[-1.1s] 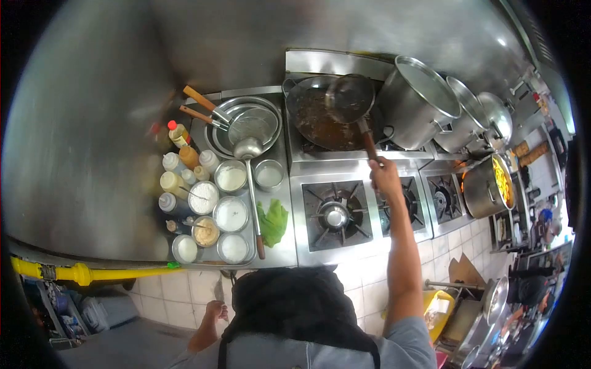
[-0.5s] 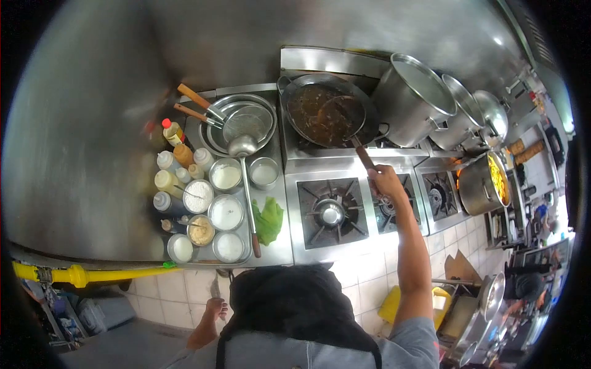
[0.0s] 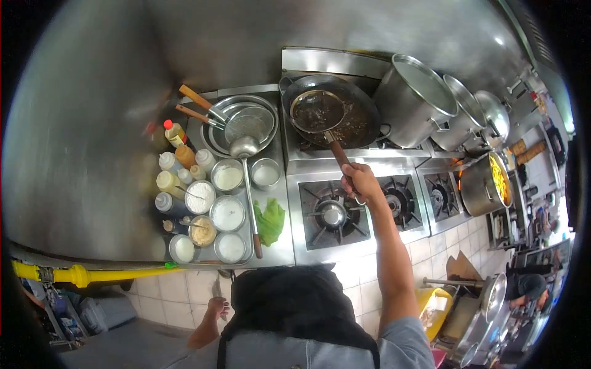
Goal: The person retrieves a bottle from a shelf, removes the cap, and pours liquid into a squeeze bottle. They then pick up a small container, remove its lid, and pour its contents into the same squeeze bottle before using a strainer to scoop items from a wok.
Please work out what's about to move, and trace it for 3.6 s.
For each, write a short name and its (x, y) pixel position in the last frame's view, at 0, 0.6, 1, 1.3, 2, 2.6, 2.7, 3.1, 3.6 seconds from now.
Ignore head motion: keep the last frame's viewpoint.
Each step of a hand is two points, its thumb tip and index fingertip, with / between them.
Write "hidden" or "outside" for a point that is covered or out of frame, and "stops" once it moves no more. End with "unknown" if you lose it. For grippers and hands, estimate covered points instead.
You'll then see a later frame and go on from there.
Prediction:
wooden-handled mesh strainer: (318, 112) (362, 94) (334, 101) (317, 106) (343, 98) (353, 116) (345, 121) (319, 118) (353, 90)
right hand: (345, 166)/(346, 176) (375, 148)/(382, 143) (353, 149)/(354, 154) (342, 154)/(342, 162) (370, 158)/(368, 160) (386, 173)/(386, 180) (381, 175)/(381, 185) (355, 173)/(356, 184) (375, 152)/(379, 150)

